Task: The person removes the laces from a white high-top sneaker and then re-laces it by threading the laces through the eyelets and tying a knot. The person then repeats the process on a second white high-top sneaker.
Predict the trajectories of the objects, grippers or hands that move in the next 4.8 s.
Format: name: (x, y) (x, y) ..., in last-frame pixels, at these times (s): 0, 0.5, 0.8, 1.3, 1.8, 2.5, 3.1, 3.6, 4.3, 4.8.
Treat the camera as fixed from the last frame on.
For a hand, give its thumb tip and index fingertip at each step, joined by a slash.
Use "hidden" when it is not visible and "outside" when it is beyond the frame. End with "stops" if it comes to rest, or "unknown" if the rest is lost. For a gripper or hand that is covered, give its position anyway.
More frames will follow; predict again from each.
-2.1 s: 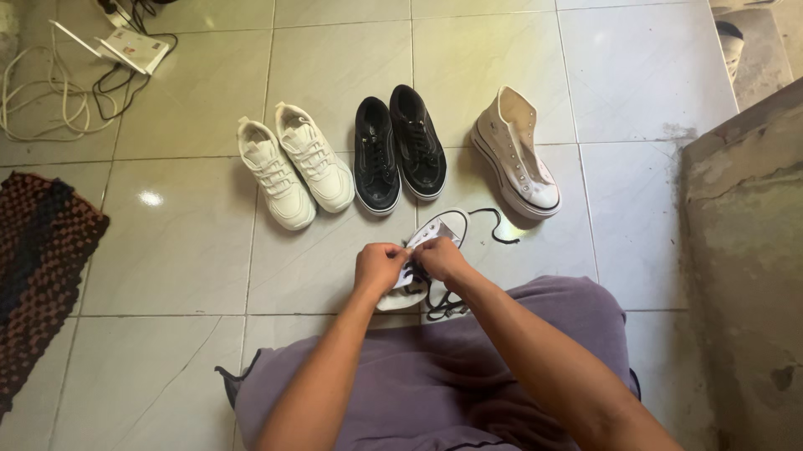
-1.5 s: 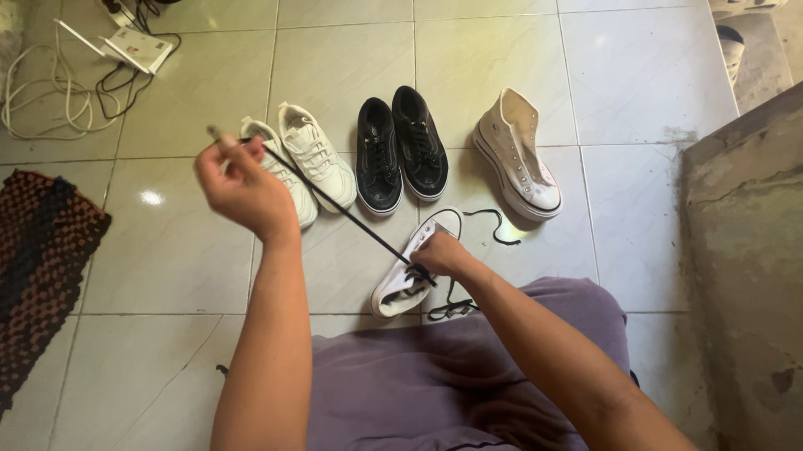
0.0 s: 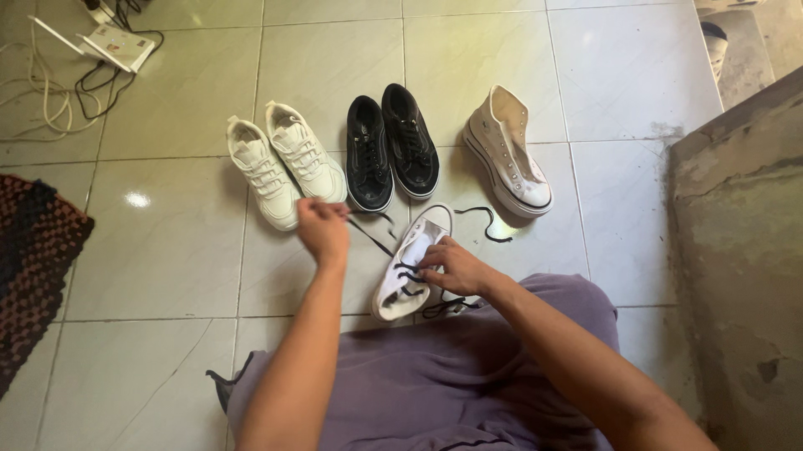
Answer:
white high-top sneaker: (412, 263) (421, 256) (415, 265) (415, 272) (409, 286) (417, 275) (417, 275) (412, 271) (406, 272) (415, 290)
black shoelace: (380, 244) (399, 265) (399, 265) (402, 274) (405, 255) (461, 200) (418, 274) (406, 274) (441, 259) (441, 273)
left hand: (328, 200)/(330, 202) (389, 277)/(378, 253) (383, 288)/(377, 285) (402, 260)/(399, 266) (399, 199)/(388, 199) (416, 271)/(409, 260) (402, 297)/(397, 285) (390, 295)/(387, 281) (393, 305)/(396, 287) (438, 249)/(434, 246)
right hand: (424, 276)/(419, 272) (409, 292)/(417, 302) (420, 292)/(433, 296) (438, 270)/(441, 279) (395, 233)/(395, 243) (516, 108)/(507, 104) (429, 271)/(412, 248) (411, 242)/(416, 250) (479, 232)/(478, 227) (437, 251)/(438, 249)

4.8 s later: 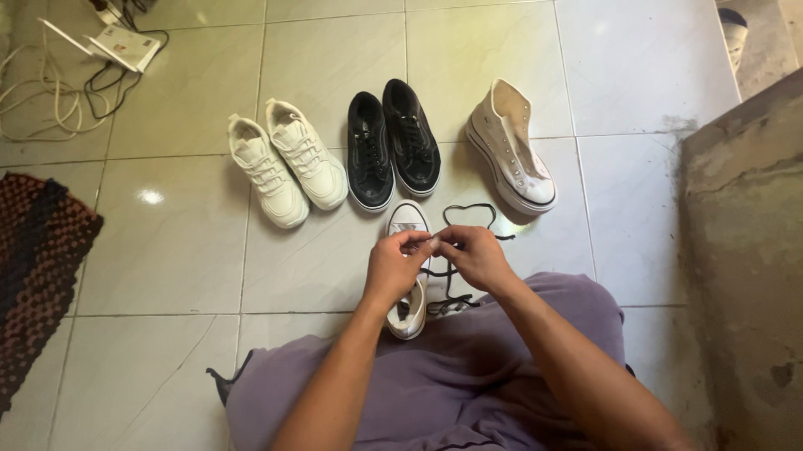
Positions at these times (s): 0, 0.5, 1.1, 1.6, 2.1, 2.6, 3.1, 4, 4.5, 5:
white high-top sneaker: (409, 288) (409, 288) (414, 270) (411, 274) (410, 276) (410, 278) (411, 285) stops
black shoelace: (437, 267) (429, 265) (469, 269) (447, 281) (421, 283) (415, 285) (415, 288) (413, 293) (410, 288) (412, 285)
left hand: (435, 242)/(432, 240) (418, 237)/(421, 243) (413, 253)/(410, 255) (419, 279)/(407, 268) (411, 270)/(413, 269) (410, 278)/(414, 266) (412, 279)/(414, 276) (403, 276)/(405, 281) (410, 280)/(409, 273) (402, 264)/(398, 264)
right hand: (436, 245)/(436, 243) (431, 248)/(430, 241) (501, 236)/(503, 233) (464, 255)/(464, 250) (429, 273)/(428, 273) (422, 278)/(424, 274) (425, 283)/(424, 280) (424, 280)/(417, 264) (421, 283)/(416, 261) (428, 281)/(420, 259)

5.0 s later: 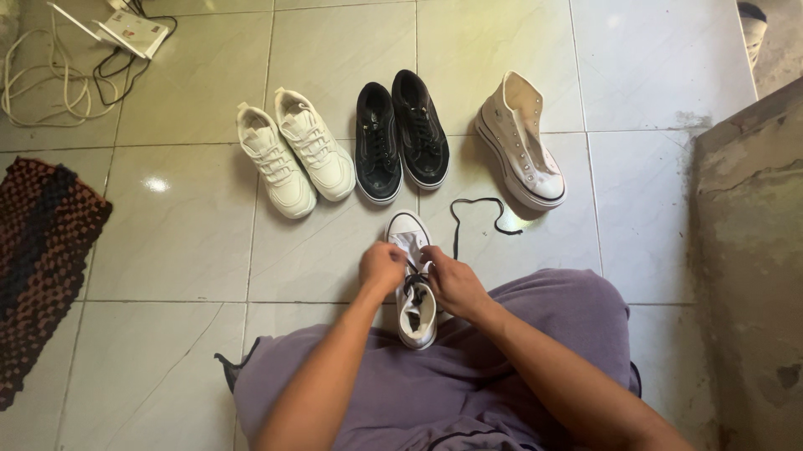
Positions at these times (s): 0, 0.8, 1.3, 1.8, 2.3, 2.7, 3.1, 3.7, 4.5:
white high-top sneaker: (413, 279) (409, 284) (412, 276) (414, 272) (415, 272) (431, 252) (434, 245) (431, 240) (410, 238)
black shoelace: (415, 277) (413, 277) (414, 274) (410, 278) (410, 280) (427, 257) (430, 257) (426, 251) (387, 217)
left hand: (405, 256)/(402, 256) (408, 230)/(409, 236) (409, 271)/(394, 270) (400, 272)/(403, 268) (403, 275)/(405, 270) (422, 248)/(418, 240) (427, 249)/(421, 232) (421, 232)/(418, 231) (335, 191)/(343, 198)
right hand: (430, 273)/(423, 252) (415, 241)/(415, 234) (418, 262)/(417, 257) (413, 268)/(414, 267) (411, 271)/(412, 270) (427, 248)/(425, 248) (434, 242)/(429, 243) (432, 230)/(425, 236) (435, 236)/(416, 212)

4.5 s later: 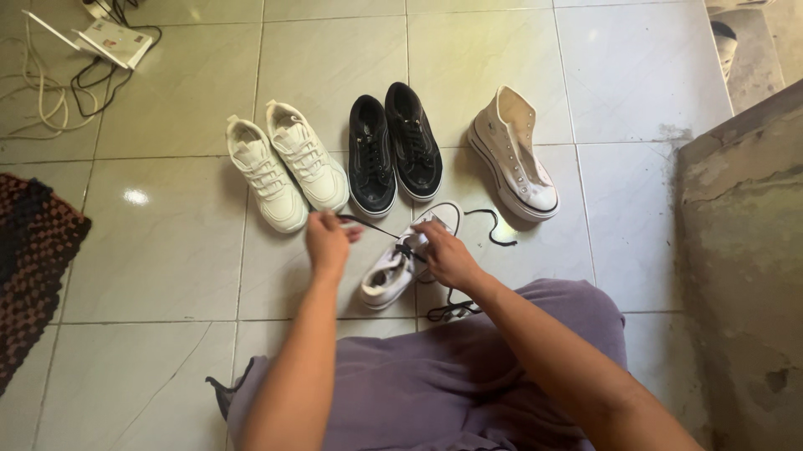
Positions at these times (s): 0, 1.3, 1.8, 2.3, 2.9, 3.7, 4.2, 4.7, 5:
white high-top sneaker: (409, 256) (425, 273) (425, 278) (418, 272) (395, 295) stops
black shoelace: (383, 233) (412, 253) (428, 263) (409, 251) (415, 251) (422, 278) (433, 254) (435, 262) (436, 260)
left hand: (329, 207)/(337, 214) (362, 221)/(372, 220) (408, 251)/(409, 251) (375, 228)/(369, 231) (401, 204)/(397, 195) (446, 248)/(439, 256) (460, 244)/(457, 226) (431, 216)/(427, 229) (433, 217)/(429, 231)
right hand: (433, 252)/(413, 228) (454, 261)/(450, 258) (459, 265)/(454, 262) (455, 269)/(447, 265) (417, 224)/(412, 222) (491, 151)/(479, 146) (490, 189)/(465, 168) (440, 234)/(441, 226) (439, 239)/(438, 233)

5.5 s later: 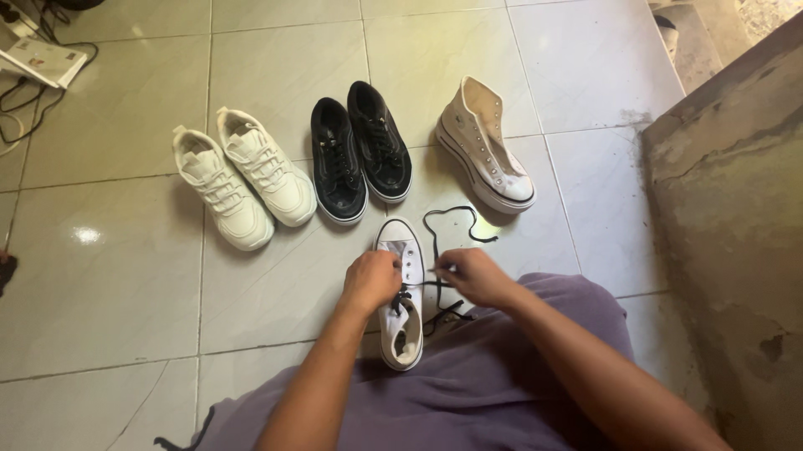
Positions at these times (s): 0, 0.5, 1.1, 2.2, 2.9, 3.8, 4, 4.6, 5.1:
black shoelace: (418, 284) (407, 290) (412, 289) (402, 288) (400, 289) (400, 293) (402, 294) (402, 295) (396, 284)
left hand: (395, 272)/(399, 266) (405, 279)/(409, 271) (410, 280)/(408, 275) (394, 277)/(383, 270) (390, 280)/(392, 273) (385, 276)/(387, 280) (388, 275)/(390, 276) (389, 277)/(385, 278) (370, 272)/(370, 272)
right hand: (437, 273)/(437, 270) (423, 278)/(422, 274) (418, 278)/(421, 279) (402, 272)/(397, 267) (401, 277)/(399, 274) (403, 280)/(398, 276) (402, 280)/(399, 276) (404, 281)/(399, 276) (404, 277)/(389, 265)

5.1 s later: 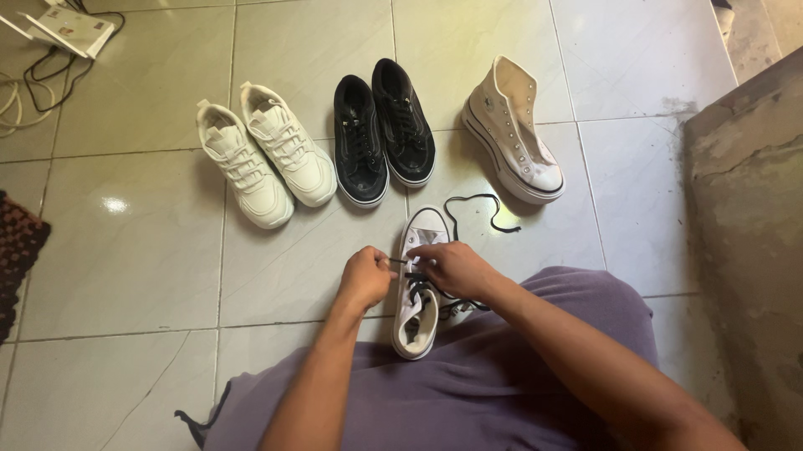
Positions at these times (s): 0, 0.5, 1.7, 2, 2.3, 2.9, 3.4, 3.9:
black shoelace: (412, 272) (415, 278) (406, 260) (410, 264) (396, 253) (409, 272) (414, 270) (424, 267)
left hand: (386, 259)/(386, 259) (404, 263)/(400, 256) (361, 223)/(361, 224) (411, 253)/(399, 257) (363, 249)/(357, 253) (388, 239)/(387, 234) (401, 208)/(399, 208) (413, 216)/(411, 216)
right hand: (421, 266)/(406, 253) (412, 266)/(410, 259) (441, 257)/(426, 255) (440, 267)/(424, 254) (444, 264)/(437, 259) (428, 271)/(422, 267) (415, 218)/(412, 214) (423, 228)/(422, 228)

